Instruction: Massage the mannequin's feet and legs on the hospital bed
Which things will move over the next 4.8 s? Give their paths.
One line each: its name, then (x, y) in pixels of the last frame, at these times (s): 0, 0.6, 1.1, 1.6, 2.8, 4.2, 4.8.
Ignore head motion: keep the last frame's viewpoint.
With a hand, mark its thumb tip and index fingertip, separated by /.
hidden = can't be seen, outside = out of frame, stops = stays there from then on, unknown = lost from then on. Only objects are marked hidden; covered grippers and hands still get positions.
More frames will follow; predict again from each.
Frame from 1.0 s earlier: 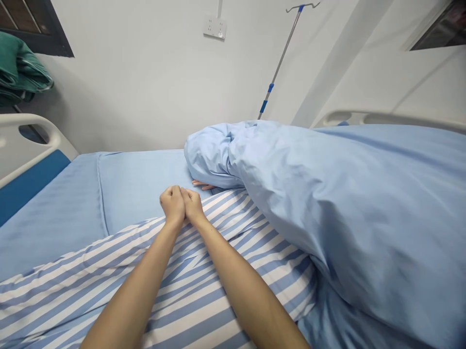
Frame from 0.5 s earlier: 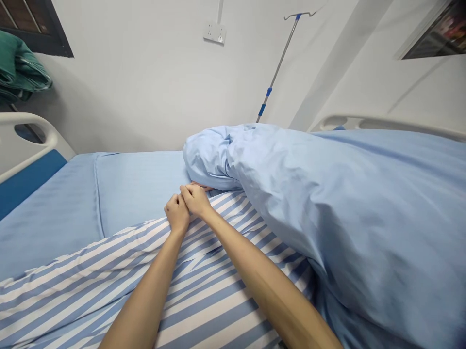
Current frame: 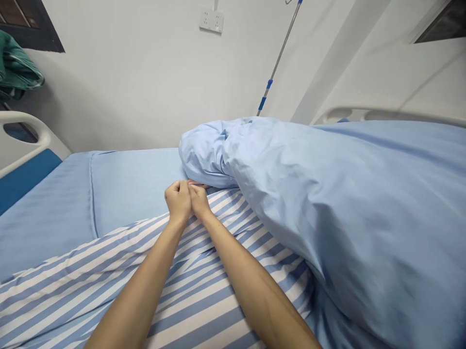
left hand: (185, 186)/(184, 195) (189, 189)/(189, 200) (199, 187)/(199, 198) (204, 182)/(204, 190) (214, 180)/(215, 190) (4, 269)/(13, 277) outside/(9, 271)
right hand: (188, 184)/(189, 196) (194, 183)/(192, 195) (204, 178)/(198, 188) (209, 178)/(205, 190) (221, 174)/(220, 184) (150, 193)/(157, 204) outside

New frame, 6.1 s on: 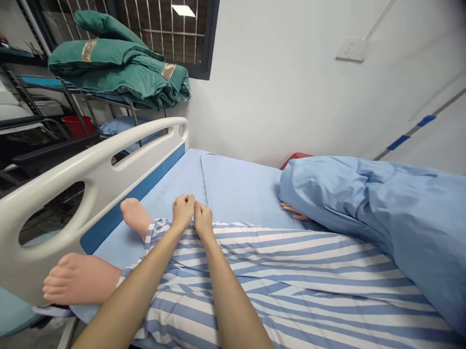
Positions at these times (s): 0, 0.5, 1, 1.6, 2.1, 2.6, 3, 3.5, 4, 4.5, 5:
left hand: (192, 198)/(190, 208) (195, 204)/(196, 215) (200, 203)/(199, 213) (206, 205)/(206, 215) (214, 201)/(212, 212) (219, 206)/(219, 216) (222, 206)/(220, 216) (230, 207)/(230, 218) (232, 208)/(231, 219) (244, 207)/(245, 218) (247, 207)/(246, 218)
right hand: (197, 202)/(194, 215) (200, 199)/(198, 212) (206, 203)/(203, 215) (211, 199)/(211, 212) (222, 202)/(219, 214) (225, 200)/(224, 213) (230, 204)/(228, 217) (238, 202)/(236, 214) (245, 206)/(243, 220) (251, 204)/(248, 215) (257, 209)/(254, 222)

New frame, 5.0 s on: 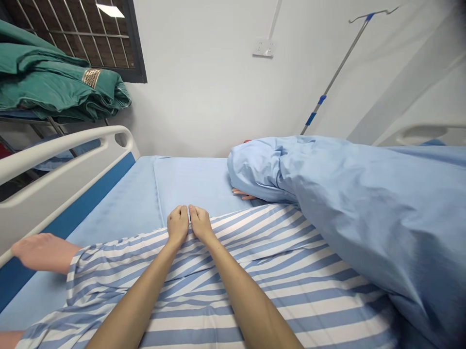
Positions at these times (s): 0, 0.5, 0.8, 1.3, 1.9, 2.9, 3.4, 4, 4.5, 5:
left hand: (186, 205)/(186, 217) (196, 206)/(197, 216) (198, 206)/(199, 217) (209, 202)/(210, 213) (211, 203)/(212, 214) (226, 197)/(227, 206) (236, 196)/(238, 207) (253, 195)/(255, 203) (256, 195)/(258, 205) (263, 190)/(264, 199)
right hand: (192, 205)/(193, 219) (202, 199)/(202, 211) (203, 202)/(204, 214) (215, 197)/(214, 210) (218, 200)/(217, 213) (237, 194)/(237, 207) (246, 189)/(245, 202) (261, 187)/(250, 194) (262, 191)/(254, 199) (273, 188)/(266, 198)

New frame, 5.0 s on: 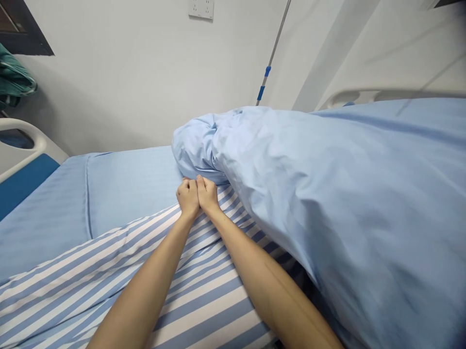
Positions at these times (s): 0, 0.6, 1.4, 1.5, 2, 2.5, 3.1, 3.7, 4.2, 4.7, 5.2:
left hand: (193, 179)/(195, 188) (195, 175)/(198, 183) (203, 173)/(206, 182) (205, 176)/(208, 185) (184, 186)/(184, 196) outside outside/(9, 272) outside outside outside outside
right hand: (198, 174)/(195, 187) (203, 172)/(201, 186) (212, 169)/(209, 181) (213, 169)/(211, 180) (212, 172)/(211, 182) (204, 175)/(209, 187) outside outside outside outside outside

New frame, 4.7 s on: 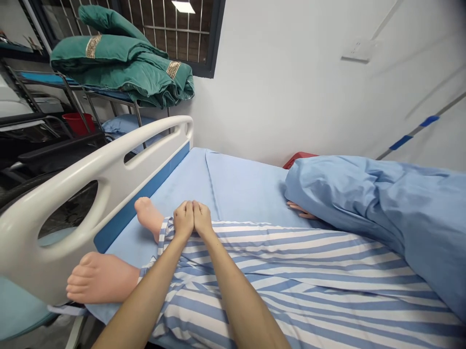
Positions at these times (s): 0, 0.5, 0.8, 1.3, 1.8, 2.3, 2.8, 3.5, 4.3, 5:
left hand: (190, 203)/(192, 214) (196, 200)/(196, 209) (197, 202)/(197, 211) (205, 204)/(206, 214) (208, 196)/(207, 208) (207, 203)/(209, 214) (209, 202)/(210, 213) (211, 202)/(211, 213) (217, 204)/(218, 213) (221, 203)/(220, 215)
right hand: (194, 202)/(191, 213) (203, 199)/(200, 211) (202, 199)/(199, 210) (208, 200)/(207, 211) (212, 199)/(208, 210) (213, 196)/(211, 209) (214, 202)/(209, 213) (220, 199)/(217, 212) (221, 204)/(215, 215) (227, 201)/(221, 213)

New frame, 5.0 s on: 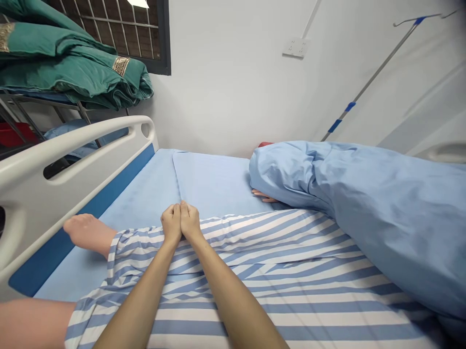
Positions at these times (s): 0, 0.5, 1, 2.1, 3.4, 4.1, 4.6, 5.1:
left hand: (179, 205)/(179, 216) (183, 207)/(182, 218) (198, 195)/(195, 207) (195, 203)/(194, 215) (206, 204)/(207, 214) (213, 203)/(214, 215) (213, 204)/(213, 216) (225, 202)/(225, 212)
right hand: (183, 202)/(179, 214) (187, 204)/(183, 217) (201, 198)/(196, 210) (203, 201)/(202, 214) (212, 202)/(209, 214) (220, 197)/(219, 210) (219, 203)/(217, 215) (230, 196)/(230, 207)

